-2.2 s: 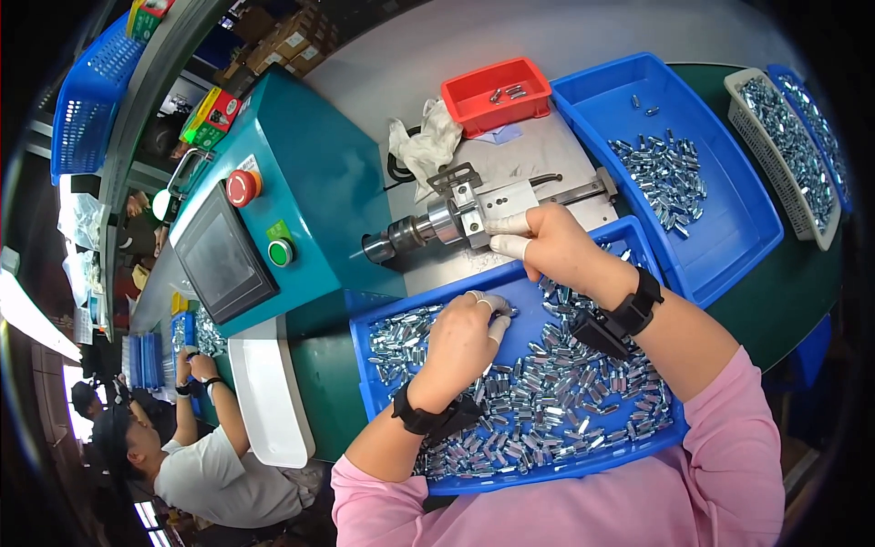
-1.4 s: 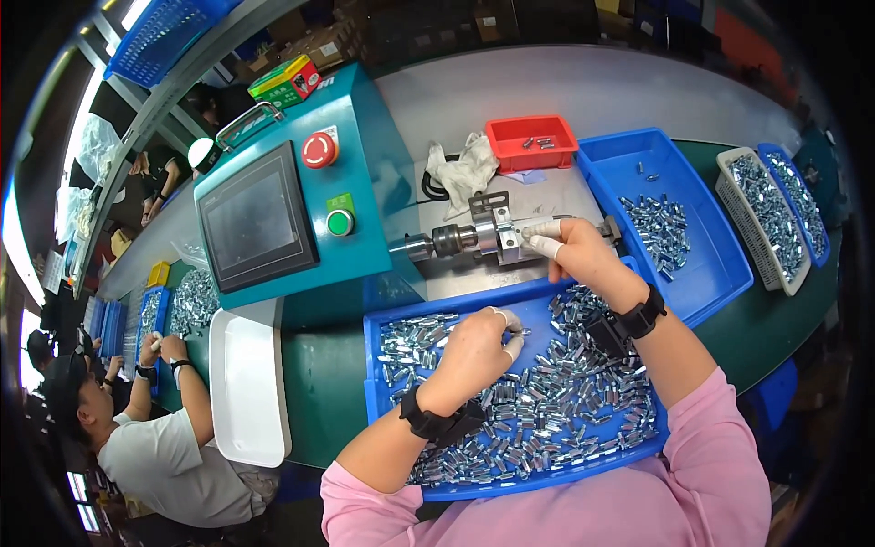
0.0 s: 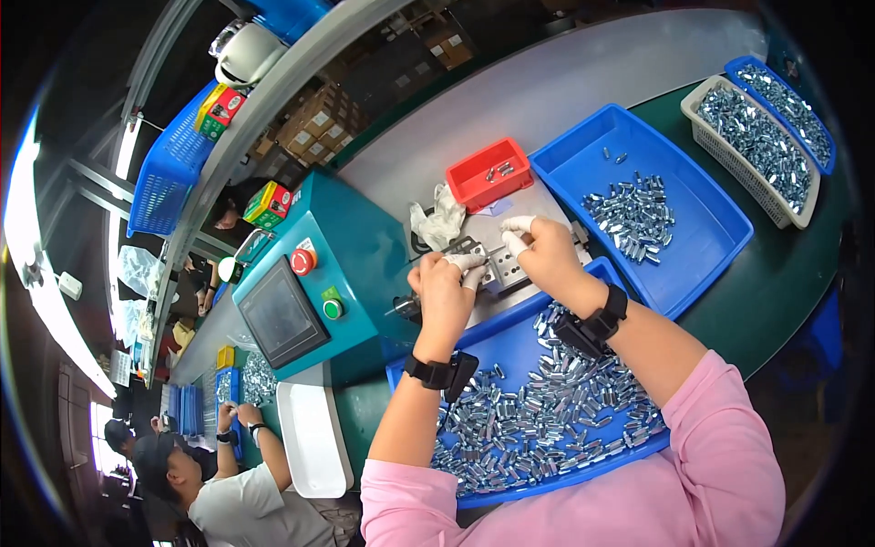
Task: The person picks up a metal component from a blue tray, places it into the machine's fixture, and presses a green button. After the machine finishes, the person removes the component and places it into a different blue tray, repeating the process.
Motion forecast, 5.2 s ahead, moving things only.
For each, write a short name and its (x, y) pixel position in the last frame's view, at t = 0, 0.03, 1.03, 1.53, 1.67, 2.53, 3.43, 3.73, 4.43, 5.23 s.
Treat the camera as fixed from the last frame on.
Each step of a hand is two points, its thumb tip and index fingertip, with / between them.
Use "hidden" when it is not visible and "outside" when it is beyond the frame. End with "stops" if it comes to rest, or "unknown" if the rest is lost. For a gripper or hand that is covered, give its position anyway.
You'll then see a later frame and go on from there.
sliding metal fixture block: (507, 263) (508, 263) (487, 272) (490, 272) (489, 267) (500, 259) (507, 264) stops
small silver metal component: hidden hidden (503, 364) (503, 350) (500, 348) (502, 336) (499, 340) (500, 338) (457, 294) (480, 257)
left hand: (479, 272)/(476, 261) (479, 272)/(476, 261) (512, 373)/(511, 361) (512, 361)/(509, 350) (509, 357)/(507, 344) (513, 335)/(510, 323) (511, 340)/(510, 326) (511, 338)/(510, 325) (466, 300)/(465, 286) (472, 269)/(470, 263)
right hand: (502, 235)/(503, 223) (506, 233)/(507, 222) (498, 283)/(501, 292) (499, 291)/(498, 293) (497, 285)/(495, 289) (505, 238)/(529, 231) (520, 213)/(541, 199) (639, 188)/(655, 177) (499, 208)/(508, 219) (505, 221)/(504, 233)

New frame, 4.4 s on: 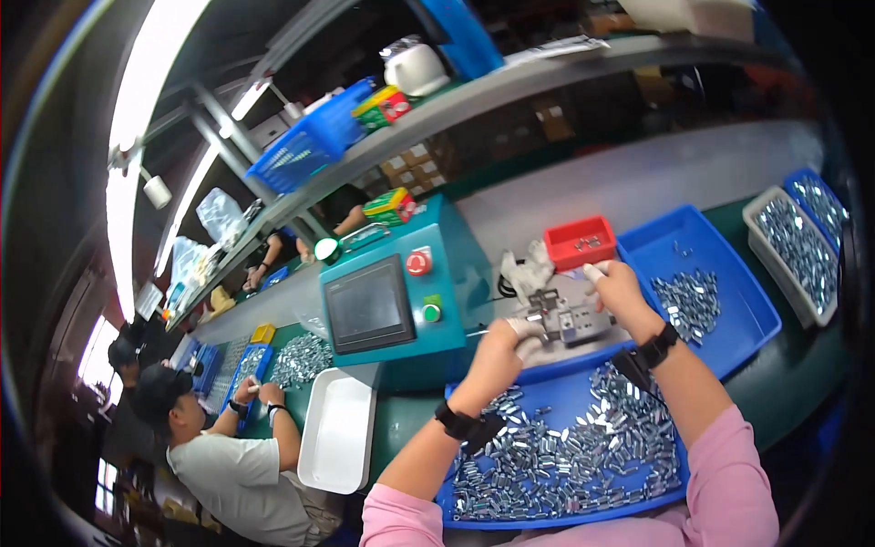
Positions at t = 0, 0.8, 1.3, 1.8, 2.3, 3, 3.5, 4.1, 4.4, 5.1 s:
small silver metal component: (540, 332) (559, 310) (572, 316) (572, 316) hidden hidden hidden hidden hidden hidden
small silver metal component: hidden hidden hidden hidden (568, 405) (526, 349) (543, 354) (549, 352) (551, 350) (553, 313)
left hand: (539, 343)/(542, 331) (546, 321)/(545, 315) (633, 482)/(651, 468) (590, 446)/(602, 437) (566, 409)/(571, 402) (528, 356)/(529, 338) (540, 363)/(540, 345) (550, 362)/(550, 344) (550, 358)/(552, 341) (553, 323)/(553, 311)
right hand: (582, 274)/(586, 286) (585, 286)/(581, 296) (616, 254)/(609, 261) (597, 275)/(592, 290) (566, 334)/(571, 348) (566, 336)/(563, 346) (576, 320)/(580, 330) (620, 273)/(641, 272) (686, 273)/(702, 268) (592, 282)/(588, 280)

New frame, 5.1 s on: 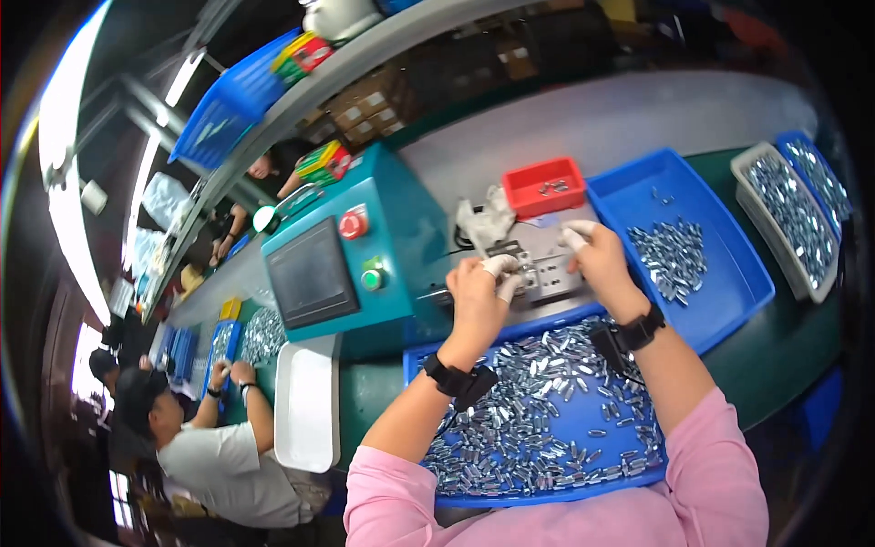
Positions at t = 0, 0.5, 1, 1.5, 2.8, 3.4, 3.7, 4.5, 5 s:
small silver metal component: hidden hidden hidden (525, 360) (536, 353) (531, 344) (533, 341) (535, 269) (517, 276)
left hand: (520, 280)/(519, 266) (521, 280)/(519, 272) (516, 288)/(515, 275) (523, 365)/(521, 359) (536, 361)/(537, 347) (533, 351)/(534, 338) (535, 348)/(538, 336) (535, 277)/(540, 266) (513, 283)/(515, 273)
right hand: (565, 233)/(560, 230) (554, 250)/(552, 246) (550, 269)/(552, 273) (536, 303)/(534, 306) (539, 283)/(546, 286) (568, 238)/(596, 233) (647, 228)/(665, 227) (549, 234)/(549, 238) (551, 238)/(550, 238)

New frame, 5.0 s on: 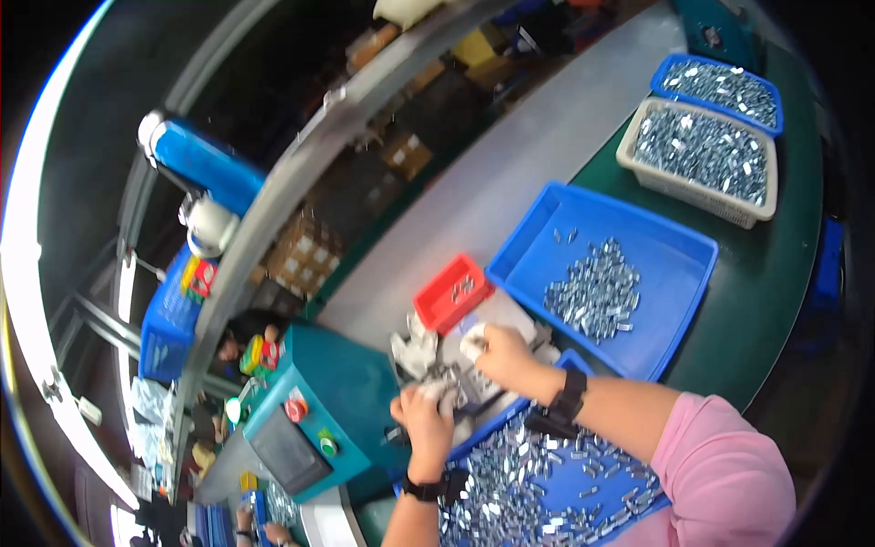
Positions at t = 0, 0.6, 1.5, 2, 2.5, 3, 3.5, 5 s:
small silver metal component: hidden hidden (505, 440) (511, 441) (505, 431) (510, 429) (508, 436) (454, 386)
left hand: (453, 395)/(449, 386) (456, 395)/(452, 385) (509, 446)/(503, 442) (515, 447)/(506, 432) (513, 439)/(506, 433) (513, 441)/(511, 434) (510, 439)/(504, 430) (464, 415)/(460, 402)
right hand: (463, 345)/(465, 343) (462, 361)/(471, 365) (481, 401)/(479, 405) (482, 399)/(479, 402) (471, 370)/(483, 373) (485, 348)/(510, 333) (488, 316)/(500, 305) (459, 380)/(468, 381)

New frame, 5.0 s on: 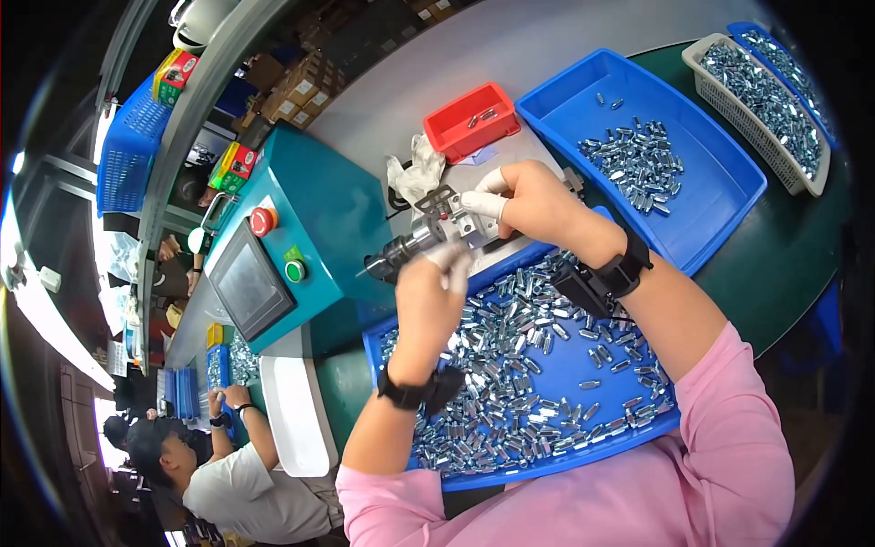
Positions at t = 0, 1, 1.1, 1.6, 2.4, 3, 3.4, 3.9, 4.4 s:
sliding metal fixture block: (481, 222) (456, 229) (464, 228) (476, 223) (475, 222) (487, 216) (487, 216) (481, 224) (479, 224)
small silver metal component: hidden hidden hidden (499, 291) (464, 280) (450, 268) (466, 265) (448, 204) (450, 208)
left hand: (463, 256)/(461, 238) (508, 305)/(500, 294) (510, 306)/(501, 293) (500, 308)/(498, 295) (464, 291)/(463, 274) (460, 275)/(455, 258) (470, 277)/(464, 259) (454, 219)/(447, 203) (447, 222)/(444, 212)
right hand: (469, 204)/(477, 212) (465, 240)/(472, 225) (473, 228)/(484, 215) (482, 260)/(473, 244) (478, 258)/(470, 249) (462, 222)/(484, 210) (593, 156)/(608, 149) (470, 198)/(484, 194) (479, 199)/(483, 191)

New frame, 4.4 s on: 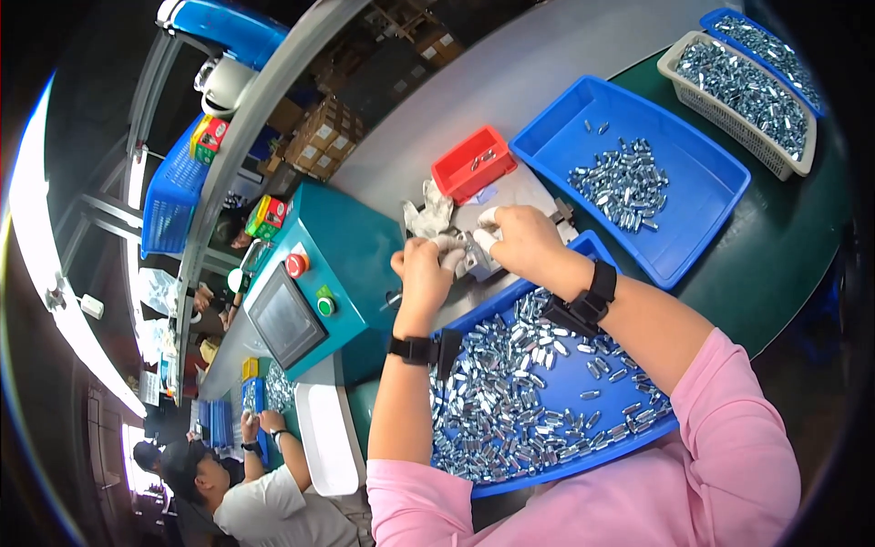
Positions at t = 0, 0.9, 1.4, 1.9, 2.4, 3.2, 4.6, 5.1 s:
small silver metal component: hidden (510, 347) (503, 323) (487, 312) (477, 305) (464, 245) hidden hidden
left hand: (461, 256)/(457, 247) (510, 354)/(507, 340) (508, 333)/(505, 318) (495, 323)/(490, 301) (486, 315)/(477, 293) (471, 250)/(464, 239) (524, 343)/(519, 332) (525, 334)/(524, 318)
right hand: (483, 234)/(488, 227) (489, 286)/(477, 275) (487, 275)/(478, 269) (482, 249)/(506, 236) (530, 196)/(551, 183) (413, 183)/(444, 187) (486, 270)/(494, 275) (486, 270)/(496, 276)

